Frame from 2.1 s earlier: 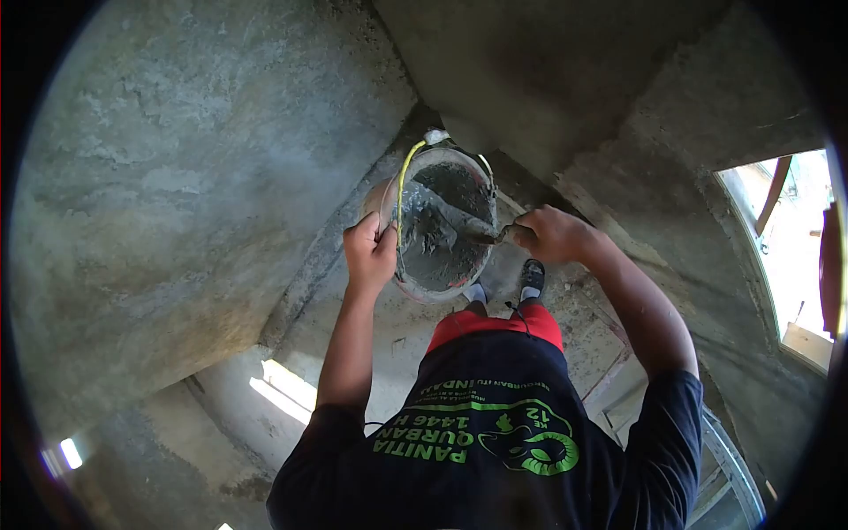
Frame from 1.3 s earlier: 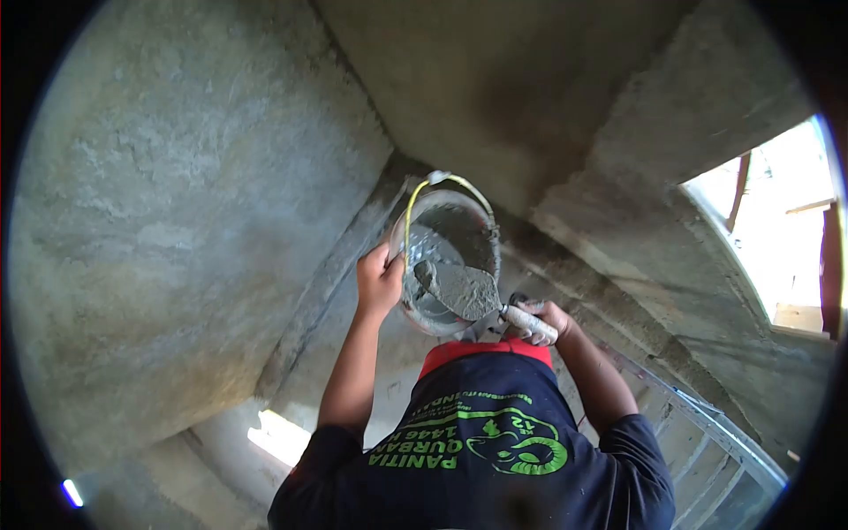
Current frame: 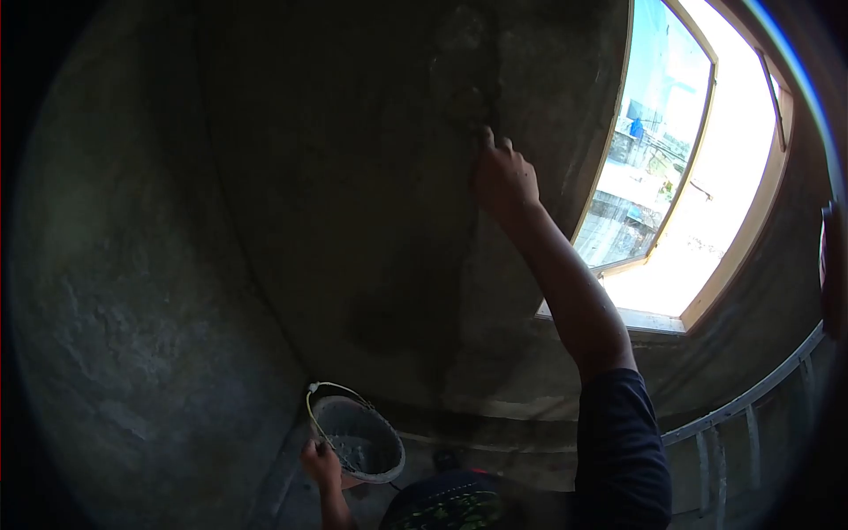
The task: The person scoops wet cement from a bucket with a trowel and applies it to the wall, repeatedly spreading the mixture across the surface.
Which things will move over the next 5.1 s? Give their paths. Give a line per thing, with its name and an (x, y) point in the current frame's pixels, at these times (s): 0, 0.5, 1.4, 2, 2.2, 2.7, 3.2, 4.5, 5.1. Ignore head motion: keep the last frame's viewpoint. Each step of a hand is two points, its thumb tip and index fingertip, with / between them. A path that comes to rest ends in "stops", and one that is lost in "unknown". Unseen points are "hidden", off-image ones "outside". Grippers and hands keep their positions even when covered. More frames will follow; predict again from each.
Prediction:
cement bucket with yellow handle: (356, 439) (359, 447) (358, 449) (360, 459) (359, 459) (353, 459) (357, 455) (352, 463) (352, 452)
pointed masonry trowel: (466, 98) (501, 59) (483, 114) (474, 138) (481, 155) (482, 119) (473, 170) (458, 248) (459, 250)
left hand: (323, 445)/(321, 450) (325, 453)/(324, 458) (323, 457)/(320, 463) (325, 467)/(323, 471) (326, 471)/(321, 475) (321, 469)/(318, 473) (323, 466)/(319, 472) (321, 474)/(317, 477) (321, 465)/(316, 470)
right hand: (486, 161)/(490, 129) (511, 110)/(516, 84) (495, 180)/(506, 146) (483, 206)/(493, 169) (489, 221)/(497, 187) (494, 179)/(504, 146) (486, 232)/(494, 199) (477, 298)/(480, 269) (474, 299)/(476, 268)

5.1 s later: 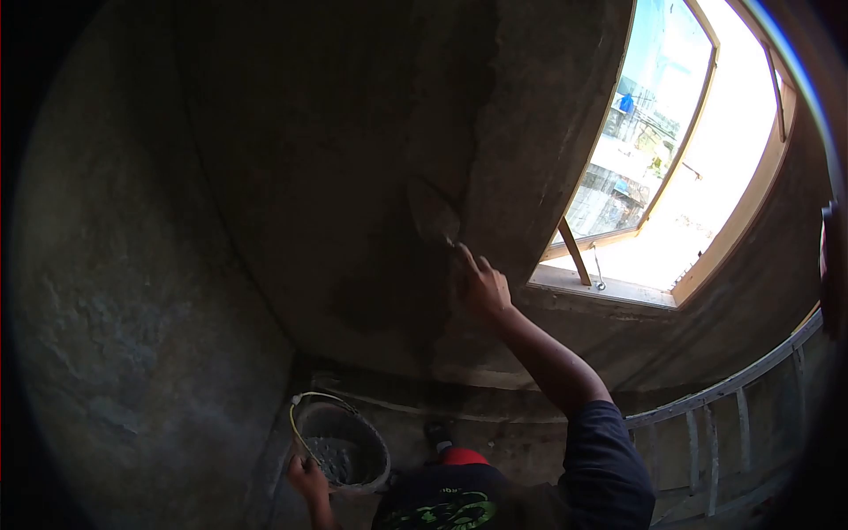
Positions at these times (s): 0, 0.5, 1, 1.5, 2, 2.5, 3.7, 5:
cement bucket with yellow handle: (341, 445) (336, 442) (333, 445) (327, 421) (326, 388) (322, 391) (312, 408) (324, 402)
pointed masonry trowel: (440, 224) (415, 197) (404, 396) (373, 358) (438, 38) (417, 111) (452, 129) (439, 345)
left hand: (310, 461)/(306, 467) (301, 459)/(296, 465) (301, 458)/(296, 465) (288, 429)/(282, 435) (288, 398)/(283, 403) (284, 391)/(278, 395) (276, 407)/(270, 411) (285, 404)/(282, 407)
right hand: (459, 277)/(460, 244) (433, 247)/(426, 209) (421, 421)/(428, 405) (408, 380)/(407, 368) (462, 84)/(466, 57) (440, 169)/(448, 134) (458, 178)/(464, 146) (458, 368)/(449, 349)

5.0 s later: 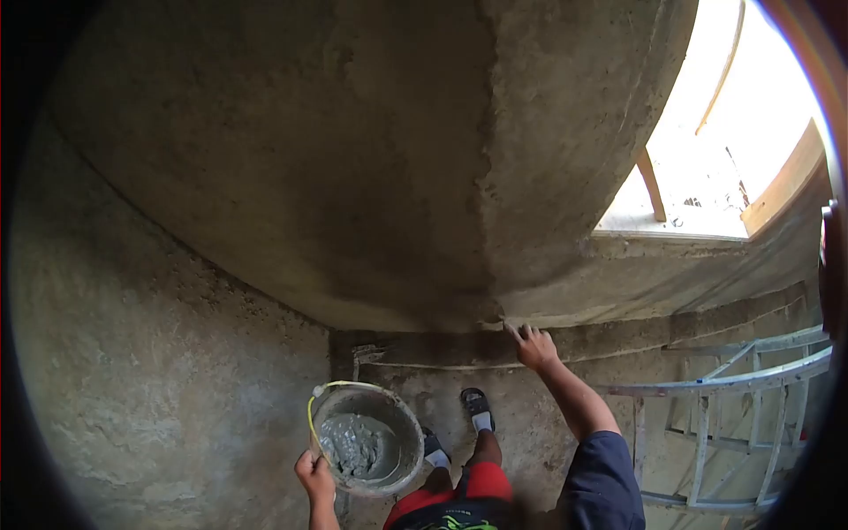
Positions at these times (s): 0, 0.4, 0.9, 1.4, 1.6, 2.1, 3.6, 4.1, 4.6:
cement bucket with yellow handle: (367, 439) (354, 442) (330, 453) (348, 457) (358, 459) (376, 445) (366, 447) (341, 419) (360, 423)
pointed masonry trowel: (490, 318) (430, 419) (392, 439) (467, 227) (473, 288) (476, 220) (428, 423) (378, 433) (386, 423)
left hand: (324, 457)/(322, 464) (315, 454)/(310, 460) (298, 462)/(294, 469) (314, 476)/(310, 484) (323, 477)/(318, 485) (339, 465)/(335, 474) (330, 458)/(326, 466) (303, 425)/(294, 435) (320, 426)/(308, 441)
right hand: (519, 343)/(505, 322) (456, 452)/(457, 441) (430, 464)/(438, 447) (481, 277)/(494, 257) (487, 324)/(495, 306) (488, 278)/(502, 259) (460, 445)/(458, 426) (403, 437)/(402, 431) (411, 413)/(420, 407)

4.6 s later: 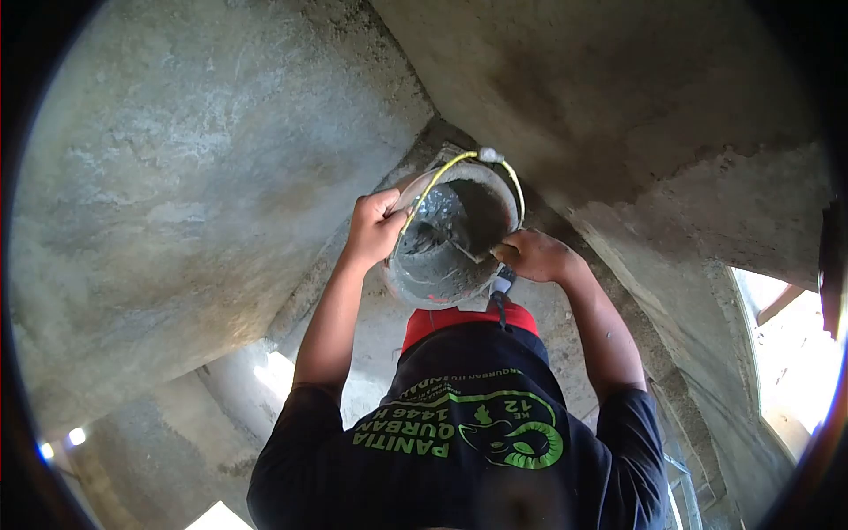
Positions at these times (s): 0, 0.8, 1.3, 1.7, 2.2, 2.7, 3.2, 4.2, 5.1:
cement bucket with yellow handle: (450, 233) (455, 236) (426, 197) (411, 217) (401, 216) (372, 223) (391, 229) (396, 223) (400, 229)
pointed masonry trowel: (465, 246) (459, 276) (495, 236) hidden hidden hidden hidden hidden (651, 141)
left hand: (406, 210)/(384, 220) (431, 206)/(410, 216) (364, 206)/(360, 216) (362, 195)/(361, 200) (358, 193)/(357, 198) (333, 210)/(333, 211) (345, 212)/(345, 216) (350, 207)/(347, 211) (352, 216)/(347, 222)
right hand: (498, 256)/(504, 255) (494, 278)/(484, 291) (538, 269)/(506, 272) unknown

